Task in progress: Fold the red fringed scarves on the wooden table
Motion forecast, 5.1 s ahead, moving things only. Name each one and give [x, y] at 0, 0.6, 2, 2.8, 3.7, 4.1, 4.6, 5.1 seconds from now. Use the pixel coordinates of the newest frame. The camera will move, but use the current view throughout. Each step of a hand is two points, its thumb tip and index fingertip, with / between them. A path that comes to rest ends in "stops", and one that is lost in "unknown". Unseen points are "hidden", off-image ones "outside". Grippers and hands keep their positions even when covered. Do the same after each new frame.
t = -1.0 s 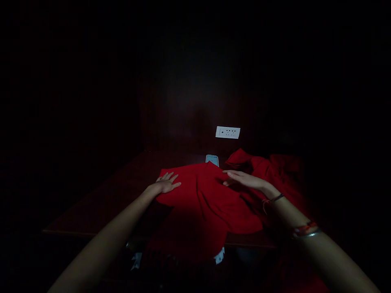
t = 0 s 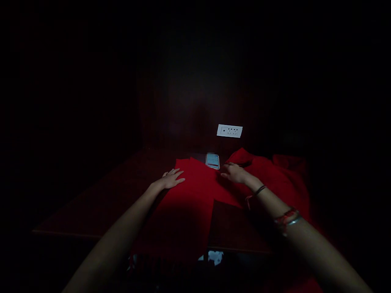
red fringed scarf: [192, 195] [191, 193] [190, 185] stops
left hand: [185, 177]/[183, 170] [188, 186]/[188, 173] [186, 186]/[185, 174] [183, 182]/[183, 170] [186, 185]/[183, 173] [186, 184]/[184, 173] [186, 185]/[185, 172] [185, 180]/[188, 174]

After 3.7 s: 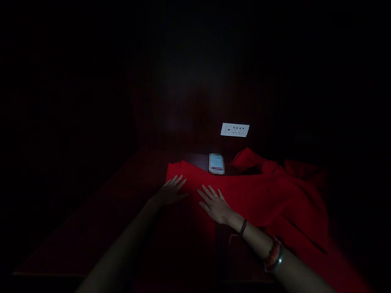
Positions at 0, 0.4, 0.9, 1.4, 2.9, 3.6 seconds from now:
red fringed scarf: [192, 203] [192, 203] [192, 203] [192, 203] [201, 196] [206, 206]
left hand: [188, 195]/[185, 179] [188, 194]/[186, 179] [188, 194]/[186, 179] [187, 190]/[191, 181] [184, 192]/[187, 180] [181, 190]/[183, 180]
right hand: [200, 202]/[199, 191] [233, 207]/[233, 193] [214, 217]/[213, 200] [209, 210]/[203, 206] [281, 191]/[278, 173] [294, 167]/[289, 161]

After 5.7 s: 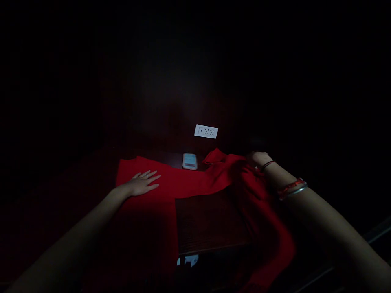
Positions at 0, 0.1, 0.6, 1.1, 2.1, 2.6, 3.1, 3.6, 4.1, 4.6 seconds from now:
red fringed scarf: [168, 189] [165, 190] [161, 197] [161, 198] [155, 197] [152, 198] stops
left hand: [157, 185]/[159, 176] [158, 185]/[159, 175] [161, 186]/[161, 175] [155, 180]/[149, 171] [136, 194]/[143, 193] [140, 191]/[140, 191] [141, 189]/[140, 192] [138, 191]/[141, 195] [118, 199]/[127, 202] [152, 190]/[153, 178]
right hand: [234, 155]/[233, 155] [213, 160]/[211, 159] [178, 174]/[180, 171] [169, 191]/[171, 180] [165, 198]/[164, 197] [159, 197]/[160, 197] [158, 196]/[157, 196] [157, 197]/[157, 200] [159, 202]/[154, 204] unknown

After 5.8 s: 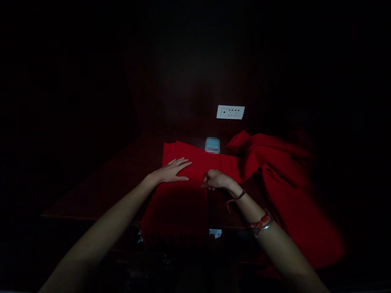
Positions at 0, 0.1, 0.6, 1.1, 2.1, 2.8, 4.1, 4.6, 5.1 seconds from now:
right hand: [204, 187]/[208, 189] [204, 186]/[207, 188] [207, 181]/[206, 181] [211, 181]/[210, 174] [215, 184]/[210, 176] [212, 183]/[207, 180] [210, 175]/[211, 160] [203, 172]/[201, 165] [200, 170]/[202, 159]

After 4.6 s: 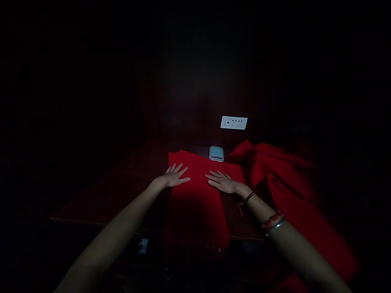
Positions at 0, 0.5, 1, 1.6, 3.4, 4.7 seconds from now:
red fringed scarf: [198, 190] [198, 190] [198, 190] [198, 190] [192, 184] [197, 185]
left hand: [190, 179]/[187, 167] [189, 178]/[184, 166] [191, 179]/[189, 166] [185, 171]/[179, 160] [185, 172]/[181, 163] [191, 148]/[193, 147]

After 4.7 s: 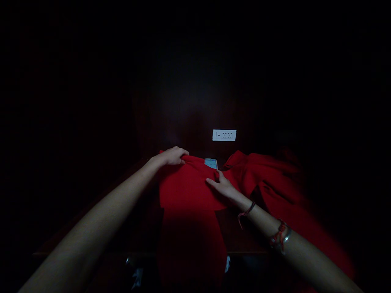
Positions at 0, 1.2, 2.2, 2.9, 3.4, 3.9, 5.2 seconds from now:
red fringed scarf: [191, 199] [212, 204] [246, 208] [219, 181] [141, 164] [205, 194] [203, 167]
left hand: [184, 163]/[187, 161] [205, 163]/[207, 157] [217, 180]/[217, 179] [196, 136]/[198, 132] [94, 120]/[92, 119] [172, 173]/[169, 171] [111, 138]/[99, 124]
right hand: [206, 179]/[214, 170] [223, 169]/[216, 159] [278, 163]/[276, 159] [256, 139]/[256, 134] [165, 141]/[164, 139] [227, 173]/[226, 172] unknown

